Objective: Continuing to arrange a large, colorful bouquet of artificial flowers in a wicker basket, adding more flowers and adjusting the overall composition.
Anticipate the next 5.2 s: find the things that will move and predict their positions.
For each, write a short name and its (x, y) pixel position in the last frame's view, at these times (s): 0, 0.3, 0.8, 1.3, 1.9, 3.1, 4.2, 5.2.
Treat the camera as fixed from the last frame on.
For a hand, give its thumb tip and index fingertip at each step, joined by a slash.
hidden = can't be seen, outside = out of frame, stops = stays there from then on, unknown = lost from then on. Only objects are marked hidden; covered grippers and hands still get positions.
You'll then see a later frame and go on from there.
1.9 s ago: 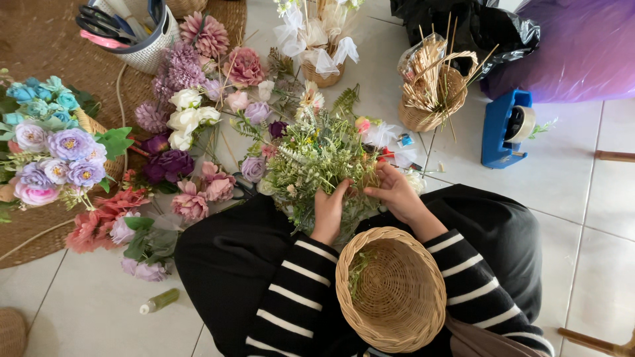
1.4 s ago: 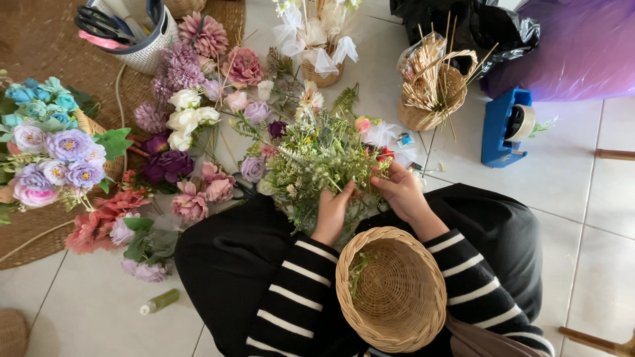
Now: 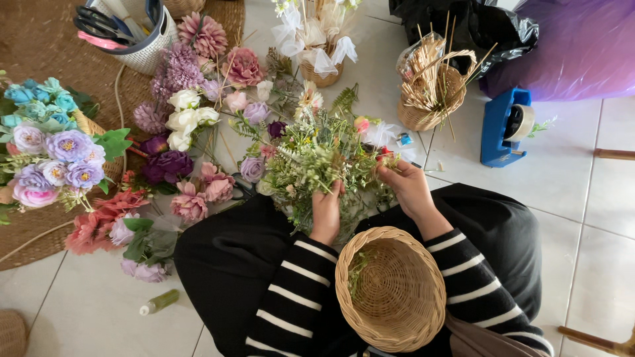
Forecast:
bunch of green sprigs with tiny white flowers: (327, 167) (346, 170) (362, 176) (342, 178) (338, 179) (349, 174) (423, 153) (389, 165)
left hand: (339, 185)/(346, 198) (361, 193)/(360, 183) (378, 202)/(366, 188) (355, 204)/(352, 211) (357, 198)/(355, 209) (365, 192)/(364, 181) (345, 182)/(331, 169) (362, 194)/(362, 190)
right hand: (380, 174)/(384, 171) (365, 185)/(368, 185) (366, 193)/(367, 183) (562, 132)/(570, 114) (529, 157)/(523, 138) (358, 199)/(362, 190) (402, 160)/(397, 158) (370, 182)/(369, 172)

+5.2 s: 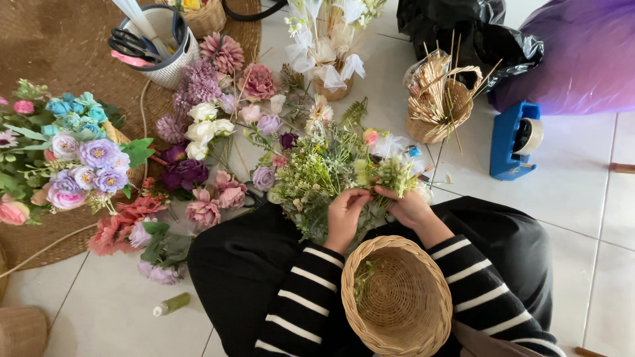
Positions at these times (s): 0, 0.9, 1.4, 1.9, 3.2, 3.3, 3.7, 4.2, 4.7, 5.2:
bunch of green sprigs with tiny white flowers: (396, 176) (407, 172) (413, 168) (387, 180) (412, 166) (413, 166) (417, 169) (390, 180) (386, 177) (424, 161)
feathery light green sprig: hidden hidden hidden hidden (310, 178) (308, 176) (309, 170) (349, 172) (361, 178) hidden
left hand: (369, 202)/(368, 199) (380, 211)/(377, 203) (336, 188)/(336, 178) (364, 197)/(355, 193) (339, 194)/(305, 199) (330, 194)/(304, 197) (310, 197)/(310, 200) (339, 190)/(339, 196) (369, 213)/(363, 209) (322, 194)/(317, 190)
right hand: (377, 192)/(376, 182) (393, 192)/(397, 177) (392, 195)/(395, 176) (373, 199)/(374, 180) (395, 190)/(396, 177) (395, 189)/(396, 178) (398, 191)/(397, 178) (372, 204)/(370, 187) (375, 202)/(381, 181) (399, 184)/(405, 173)

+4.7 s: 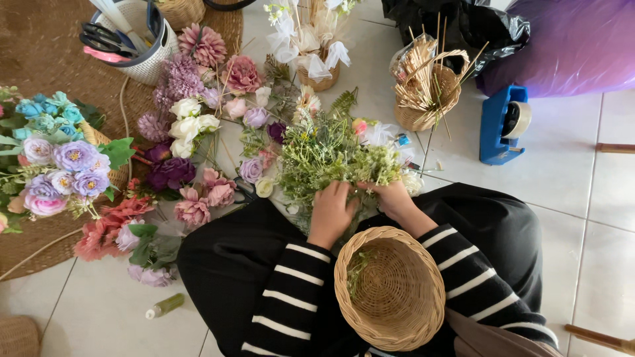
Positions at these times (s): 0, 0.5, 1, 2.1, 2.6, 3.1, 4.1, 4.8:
bunch of green sprigs with tiny white flowers: (375, 167) (412, 149) (395, 166) (364, 177) (381, 167) (376, 170) (376, 176) (362, 181)
left hand: (359, 204)/(353, 201) (311, 187)/(306, 183) (339, 189)/(342, 178) (338, 186)/(339, 181) (339, 185)/(321, 166) (356, 195)/(353, 193) (332, 185)/(331, 183) (347, 203)/(341, 190)
right hand: (365, 192)/(370, 171) (388, 173)/(394, 162) (381, 196)/(373, 187) (350, 204)/(346, 190) (369, 192)/(365, 178) (366, 196)/(359, 186) (363, 207)/(359, 191) (358, 194)/(352, 182)

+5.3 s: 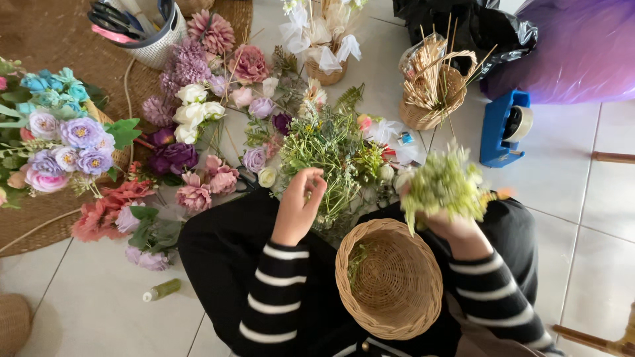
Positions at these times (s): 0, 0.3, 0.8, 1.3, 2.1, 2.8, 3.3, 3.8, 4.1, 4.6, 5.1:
round wicker basket: (389, 279) (389, 279) (389, 279) (389, 279) (390, 280) (409, 282) (407, 280) (405, 278) stops
bunch of green sprigs with tiny white flowers: (443, 186) (430, 227) (453, 229) (407, 243) (378, 260) (381, 257) (378, 259) (381, 267) (384, 264) (385, 260) (384, 251)
leafy sprigs with white star blossoms: hidden hidden hidden hidden hidden hidden (317, 189) (443, 203) (420, 244) (398, 245) (397, 236)
left hand: (325, 186)/(323, 178) (367, 254)/(354, 274) (374, 287)/(381, 258) (374, 273)/(374, 248) (369, 275)/(389, 259) (376, 265)/(383, 255) (378, 267)/(382, 258) (372, 269)/(381, 255) (378, 283)/(382, 252) (378, 282)/(378, 252) (390, 272)/(377, 250)
right hand: (397, 216)/(400, 183) (411, 259)/(398, 230) (421, 250)/(420, 229) (394, 271)/(392, 244) (392, 270)/(386, 267) (382, 225)/(367, 216) (335, 195)/(327, 192) (446, 215)/(432, 205) (430, 261)/(430, 241) (410, 262)/(408, 242) (415, 281)/(414, 227)

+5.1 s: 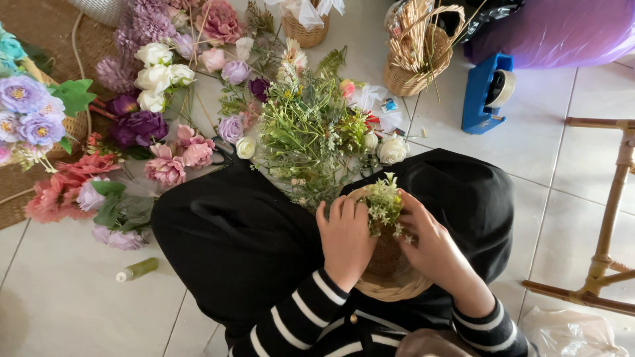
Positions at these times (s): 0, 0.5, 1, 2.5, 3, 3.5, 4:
bunch of green sprigs with tiny white flowers: (371, 220) (382, 220) stops
leafy sprigs with white star blossoms: (385, 203) (392, 210) (404, 218) (404, 220) (410, 220) (480, 209) (389, 222)
left hand: (377, 241)/(364, 219) (375, 220)/(389, 208) (378, 217)/(381, 225) (375, 216)/(380, 224) (378, 222)/(384, 214) (369, 219)/(379, 215) (359, 223)/(380, 223)
right hand: (403, 247)/(401, 194) (398, 236)/(398, 207) (426, 222)/(427, 221) (433, 215)/(420, 216) (442, 244)/(432, 245) (510, 242)/(503, 215) (410, 230)/(405, 226)

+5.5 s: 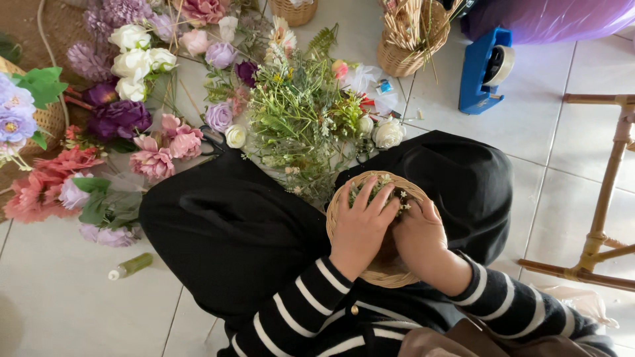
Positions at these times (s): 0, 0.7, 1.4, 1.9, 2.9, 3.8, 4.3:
bunch of green sprigs with tiny white flowers: (382, 198) (378, 197) (380, 198) (377, 196) (372, 197) (368, 199) (364, 197)
yellow-green leafy sprig: hidden hidden hidden hidden hidden (270, 160) (314, 148)
left hand: (389, 214)/(395, 205) (382, 217)/(393, 207) (381, 215)/(392, 209) (391, 216)/(410, 199) (388, 216)/(395, 207) (395, 215)/(395, 207) (388, 217)/(390, 209)
right hand: (406, 238)/(402, 231) (434, 249)/(433, 242) (446, 239)/(447, 236) (410, 224)/(403, 226) (344, 126)/(358, 119) (279, 173)/(279, 168) (340, 149)/(337, 143)

